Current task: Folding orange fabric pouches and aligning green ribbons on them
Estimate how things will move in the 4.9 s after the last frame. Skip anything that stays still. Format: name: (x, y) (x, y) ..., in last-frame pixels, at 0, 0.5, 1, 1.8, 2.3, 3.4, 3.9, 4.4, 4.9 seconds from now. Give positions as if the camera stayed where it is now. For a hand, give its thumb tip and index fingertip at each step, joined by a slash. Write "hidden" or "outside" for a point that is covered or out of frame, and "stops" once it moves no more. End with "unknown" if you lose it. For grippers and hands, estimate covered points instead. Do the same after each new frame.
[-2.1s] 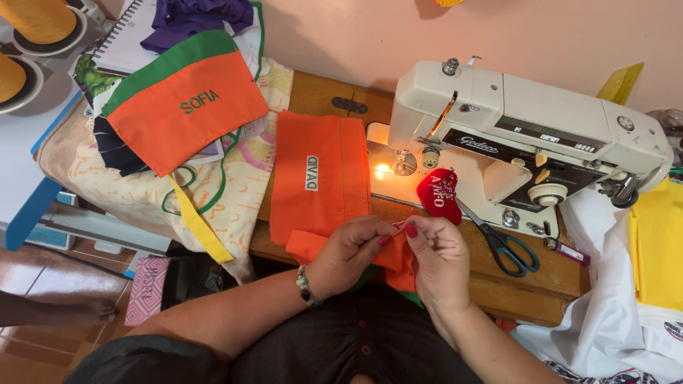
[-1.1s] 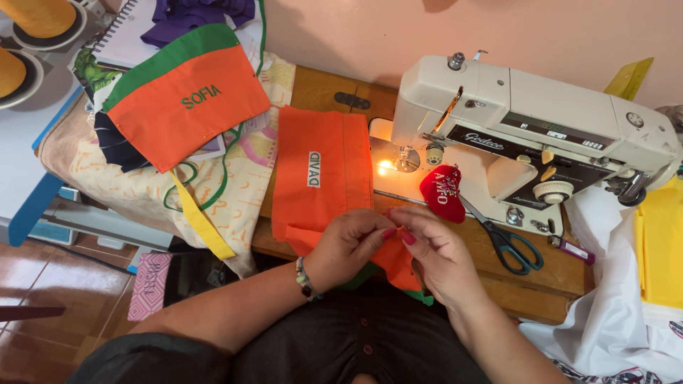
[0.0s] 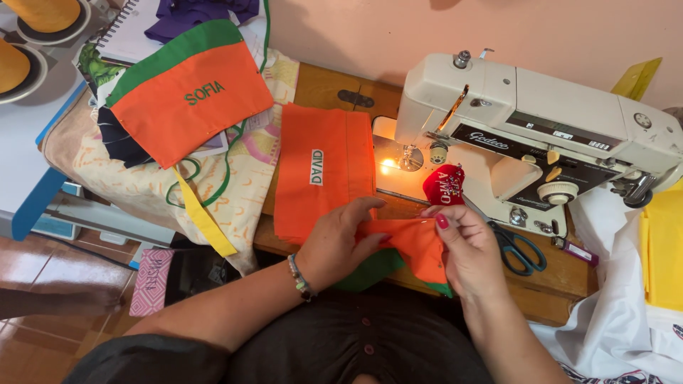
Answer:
orange pouch with green band, embroidered JUAN NICOLAS: (403, 250) (413, 246) (406, 245) (382, 245) (391, 243) (380, 257) (374, 262) (378, 262) (382, 268)
left hand: (383, 236)/(379, 201) (383, 234)/(387, 202) (381, 227)/(383, 213) (354, 219)/(355, 223) (363, 221)/(362, 222) (380, 233)/(378, 245) (380, 233)/(375, 246) (378, 240)/(383, 241) (383, 247)/(396, 253)
right hand: (437, 217)/(434, 213) (477, 211)/(475, 210) (473, 211)/(472, 213) (429, 216)/(426, 214) (448, 199)/(443, 192) (406, 235)/(402, 232) (394, 245)/(392, 243) (403, 248)/(401, 244) (405, 255)/(408, 250)

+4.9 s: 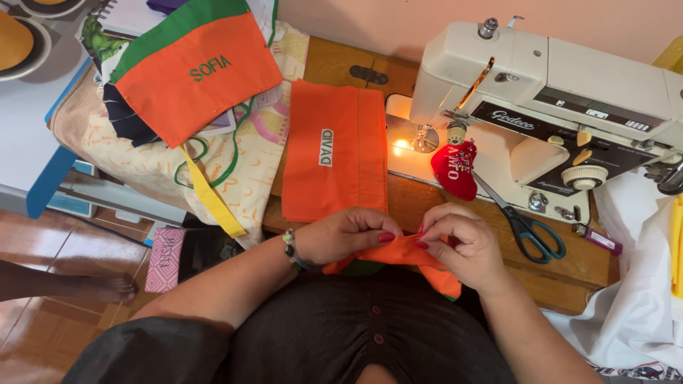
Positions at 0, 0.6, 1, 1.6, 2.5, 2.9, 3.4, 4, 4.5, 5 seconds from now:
orange pouch with green band, embroidered JUAN NICOLAS: (393, 255) (420, 250) (409, 248) (410, 250) (421, 240) (420, 240) (421, 244) (410, 245) stops
left hand: (394, 233)/(408, 240) (378, 222)/(391, 208) (387, 229)/(402, 203) (378, 217)/(383, 206) (369, 199)/(370, 197) (370, 200)/(371, 199) (372, 204)/(374, 202) (385, 211)/(386, 212) stops
right hand: (417, 242)/(421, 237) (451, 229)/(444, 216) (428, 227)/(426, 220) (433, 224)/(430, 222) (466, 173)/(461, 162) (461, 176)/(457, 167) (462, 172)/(463, 165) (412, 207)/(413, 208) (410, 219)/(410, 217) (405, 222)/(404, 219)

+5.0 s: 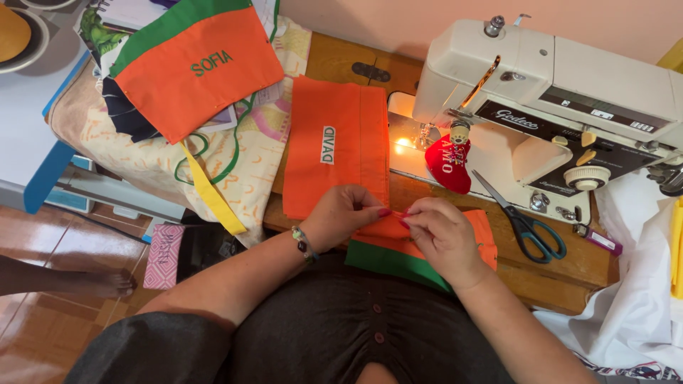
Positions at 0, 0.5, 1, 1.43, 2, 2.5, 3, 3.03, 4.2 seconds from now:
left hand: (384, 210)/(381, 212) (387, 223)/(387, 201) (397, 228)/(404, 192) (398, 213)/(399, 182) (407, 221)/(411, 191) (404, 217)/(406, 209) (406, 219)/(405, 220) (406, 219)/(405, 220) (402, 214)/(408, 190)
right hand: (405, 221)/(404, 219) (409, 227)/(415, 224) (405, 236)/(413, 232) (409, 225)/(412, 210) (417, 220)/(421, 209) (415, 219)/(419, 216) (409, 226)/(411, 224) (409, 226)/(411, 225) (418, 221)/(427, 221)

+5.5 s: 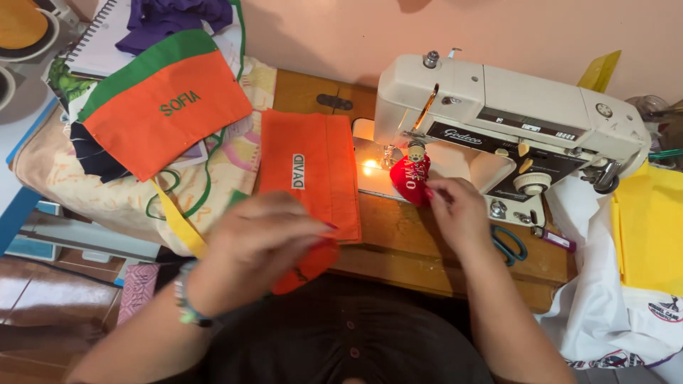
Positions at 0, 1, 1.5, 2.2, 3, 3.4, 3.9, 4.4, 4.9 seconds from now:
orange pouch with green band, embroidered JUAN NICOLAS: (299, 265) (338, 272) (336, 272) (340, 279) (356, 275) (355, 267) (363, 264) stops
left hand: (317, 236)/(330, 228) (361, 224)/(367, 225) (359, 224)/(365, 224) (364, 232)/(369, 229) (366, 223)/(367, 219) (367, 212)/(370, 208) (371, 215)/(376, 209) (372, 221)/(371, 218) (370, 222)/(377, 216)
right hand: (431, 193)/(428, 184) (420, 180)/(419, 177) (427, 188)/(433, 190) (390, 237)/(398, 238) (383, 228)/(386, 229) (375, 220)/(377, 222) (380, 213)/(381, 216) (390, 217)/(392, 219) (397, 211)/(400, 211)

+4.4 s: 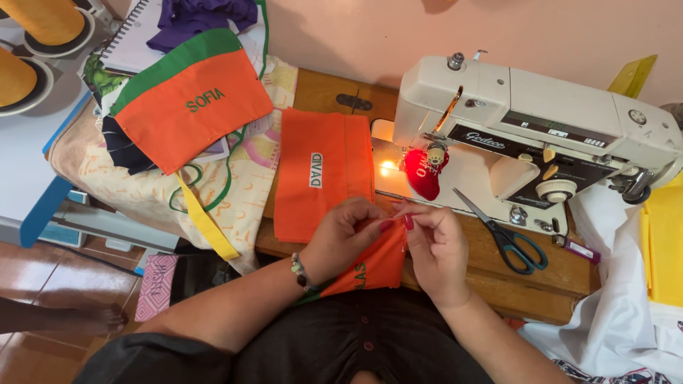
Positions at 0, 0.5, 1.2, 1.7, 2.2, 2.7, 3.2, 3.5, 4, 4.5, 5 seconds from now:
left hand: (388, 223)/(388, 220) (387, 224)/(394, 218) (383, 227)/(396, 223) (382, 230)/(393, 227) (383, 234)/(392, 231) (392, 238)/(394, 233) (391, 231)/(398, 229) (379, 236)/(378, 196) (370, 232)/(377, 208) (373, 228)/(372, 217) (371, 225)/(372, 223)
right hand: (407, 220)/(410, 222) (414, 214)/(417, 214) (410, 222)/(411, 211) (407, 228)/(413, 210) (405, 231)/(410, 218) (402, 232)/(405, 220) (394, 240)/(399, 223) (410, 231)/(413, 223) (428, 229)/(433, 223) (425, 223)/(429, 220) (420, 221)/(421, 217)

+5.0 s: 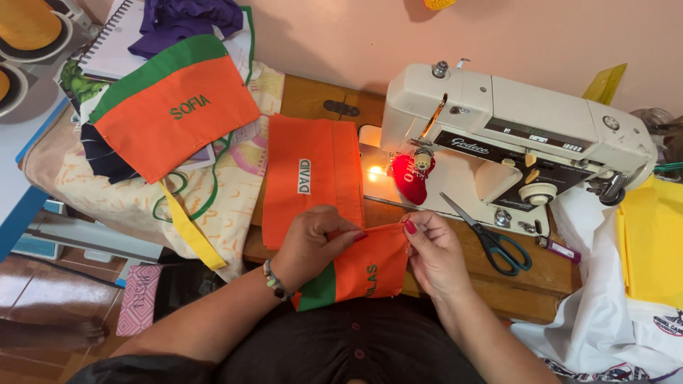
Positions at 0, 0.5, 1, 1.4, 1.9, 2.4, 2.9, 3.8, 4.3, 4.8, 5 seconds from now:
orange pouch with green band, embroidered JUAN NICOLAS: (357, 268) (356, 265) (358, 266) (360, 268) (358, 275) (356, 278) (355, 277) (357, 279) (360, 283) (366, 269) (367, 266)
left hand: (360, 231)/(361, 228) (357, 227)/(356, 227) (362, 229)/(359, 230) (362, 229)/(360, 230) (366, 229)/(368, 236) (362, 231)/(363, 239) (360, 236)/(361, 240) (361, 236)/(373, 239) (371, 243)/(384, 250) (361, 242)/(371, 222) (359, 240)/(363, 220)
right hand: (408, 225)/(409, 221) (420, 179)/(425, 170) (420, 177)/(424, 175) (427, 173)/(427, 171) (394, 238)/(393, 235) (384, 245)/(386, 242) (386, 245)/(384, 239) (396, 241)/(393, 240) (397, 248)/(394, 246) (399, 241)/(401, 218) (401, 241)/(400, 231)

